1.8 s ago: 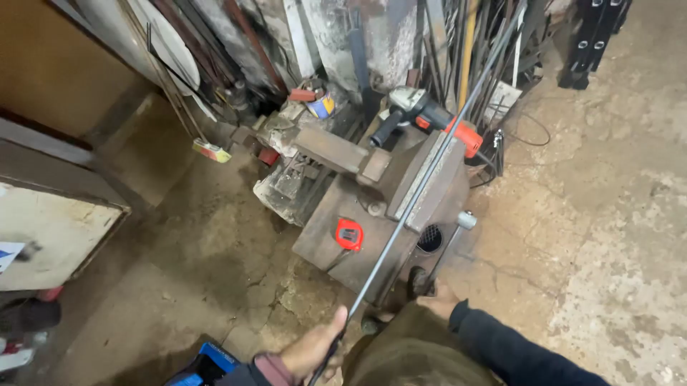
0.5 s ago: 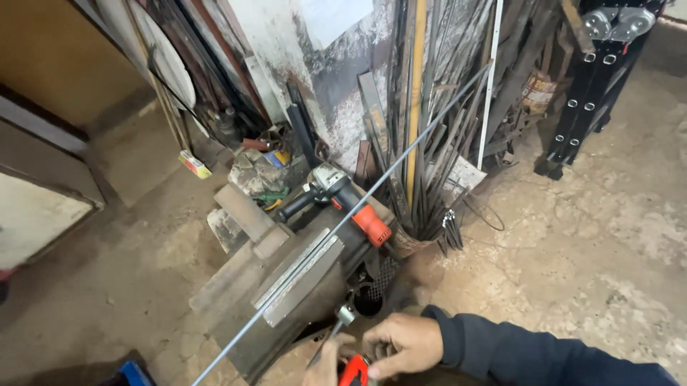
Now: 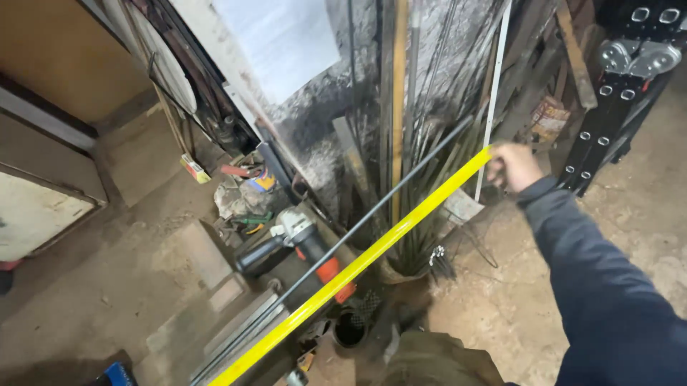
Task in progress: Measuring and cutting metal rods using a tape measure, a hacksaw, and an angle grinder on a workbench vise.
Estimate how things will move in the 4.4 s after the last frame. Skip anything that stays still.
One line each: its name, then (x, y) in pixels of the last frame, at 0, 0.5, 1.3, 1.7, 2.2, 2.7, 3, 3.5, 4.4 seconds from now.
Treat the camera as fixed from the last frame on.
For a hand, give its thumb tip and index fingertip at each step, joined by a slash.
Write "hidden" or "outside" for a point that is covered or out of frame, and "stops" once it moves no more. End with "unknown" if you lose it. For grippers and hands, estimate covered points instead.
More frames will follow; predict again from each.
red tape measure: (231, 373) (231, 373) (247, 367) (242, 373) (241, 365) (227, 362) (223, 370) (230, 369) (233, 370)
hacksaw with yellow handle: hidden (328, 203) (348, 228) (353, 232) (404, 229) (445, 286) (458, 326) (415, 321) (309, 335)
right hand: (489, 153)/(482, 161) (480, 117)/(477, 122) (360, 239)/(353, 226) (358, 240)/(353, 230) (399, 230)/(402, 223) (462, 270)/(463, 270) (495, 292)/(481, 311) (466, 317)/(450, 334) (371, 331)/(371, 348)

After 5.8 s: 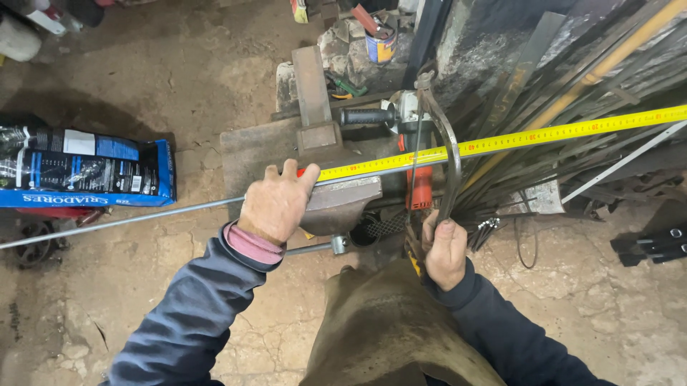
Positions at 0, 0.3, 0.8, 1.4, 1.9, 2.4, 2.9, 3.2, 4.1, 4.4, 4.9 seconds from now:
red tape measure: (301, 175) (301, 170) (309, 142) (256, 112) (258, 153) (271, 152) stops
hacksaw with yellow handle: (435, 182) (435, 179) (428, 180) (441, 177) (416, 161) (428, 174) (435, 191) (441, 204) (463, 213) (446, 206) (520, 220)
left hand: (300, 188)/(304, 175) (304, 179)/(304, 168) (310, 158)/(318, 125) (265, 128)/(251, 92) (266, 158)/(244, 130) (372, 278)/(364, 263) (466, 332)/(432, 298) (453, 316)/(439, 312) (471, 315)/(453, 318) (466, 306)/(451, 304) (482, 341)/(460, 317)
right hand: (450, 222)/(428, 239) (448, 222)/(426, 237) (441, 222)/(422, 237) (450, 223)/(429, 236) (428, 223)/(413, 239) (426, 232)/(425, 253) (440, 177)/(436, 213) (448, 153)/(434, 187) (416, 157)/(422, 158) (418, 158)/(420, 159) (516, 218)/(508, 239)

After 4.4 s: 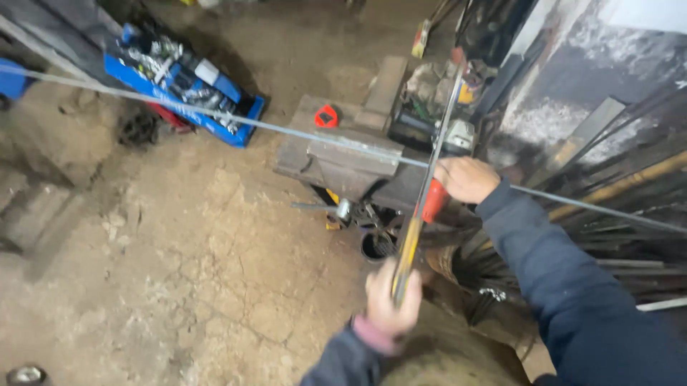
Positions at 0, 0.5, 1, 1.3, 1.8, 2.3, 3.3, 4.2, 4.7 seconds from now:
hacksaw with yellow handle: (429, 182) (488, 232) (489, 234) (480, 194) (477, 187) (475, 143) stops
orange and black angle grinder: (449, 159) (449, 159) (449, 159) (449, 159) (455, 175) (410, 286) (416, 230) (418, 223) (420, 237)
left hand: (415, 286)/(404, 280) (419, 339)/(410, 311) (392, 302)/(384, 291) (434, 227)/(415, 218) (462, 208)/(436, 185) (408, 323)/(402, 280) (419, 278)/(412, 264) (416, 268)/(410, 252) (436, 263)/(414, 253)
right hand: (439, 173)/(443, 178) (488, 232)/(477, 253) (479, 241)/(480, 249) (468, 213)/(470, 214) (473, 210)/(479, 202) (447, 245)/(451, 222) (393, 279)/(410, 272) (397, 272)/(411, 264) (471, 240)/(485, 203)

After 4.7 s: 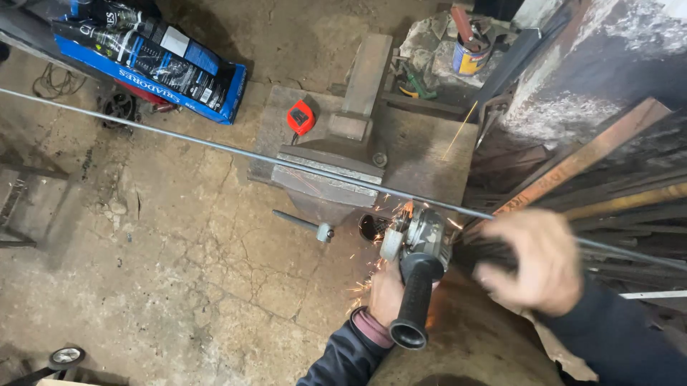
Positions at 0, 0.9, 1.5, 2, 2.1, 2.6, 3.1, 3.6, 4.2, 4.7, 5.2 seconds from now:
short steel rod piece: hidden hidden hidden hidden hidden hidden hidden hidden hidden (542, 225) (568, 230)
orange and black angle grinder: (413, 263) (415, 260) (416, 265) (416, 262) (417, 264) (415, 263) (417, 262) (416, 261) (415, 259) (422, 254) (433, 278)
left hand: (434, 281)/(411, 263) (437, 278)/(411, 254) (439, 279)/(424, 258) (439, 276)/(415, 250) (440, 277)/(415, 248) (440, 277)/(418, 252) (439, 276)/(418, 251) (438, 277)/(418, 249) (437, 273)/(418, 251) (445, 269)/(426, 245) (439, 303)/(435, 281)
right hand: (473, 279)/(491, 235) (518, 231)/(544, 224) (517, 232)/(540, 225) (520, 231)/(545, 228) (520, 232)/(545, 227) (519, 233)/(543, 225) (519, 232)/(543, 225) (517, 229)/(542, 232) (515, 228)/(539, 232) (528, 225)/(548, 223) (554, 234)/(569, 224)

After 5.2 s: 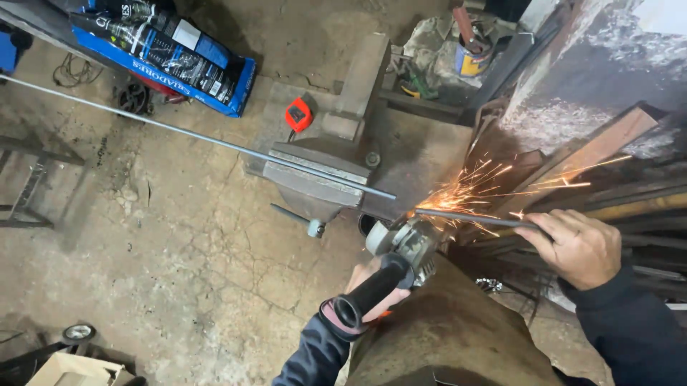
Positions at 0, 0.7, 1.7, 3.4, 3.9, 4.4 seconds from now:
short steel rod piece: (531, 225) (530, 230) (609, 303) (478, 283) hidden hidden
orange and black angle grinder: (397, 268) (409, 268) (450, 156) (428, 153) stops
left hand: (405, 292)/(404, 272) (414, 287)/(419, 264) (458, 159)/(447, 150) unknown
right hand: (518, 229)/(532, 220) (530, 235)/(532, 262) (581, 297)/(581, 303) (475, 288)/(474, 287) (429, 310)/(431, 309) (335, 282)/(349, 271)

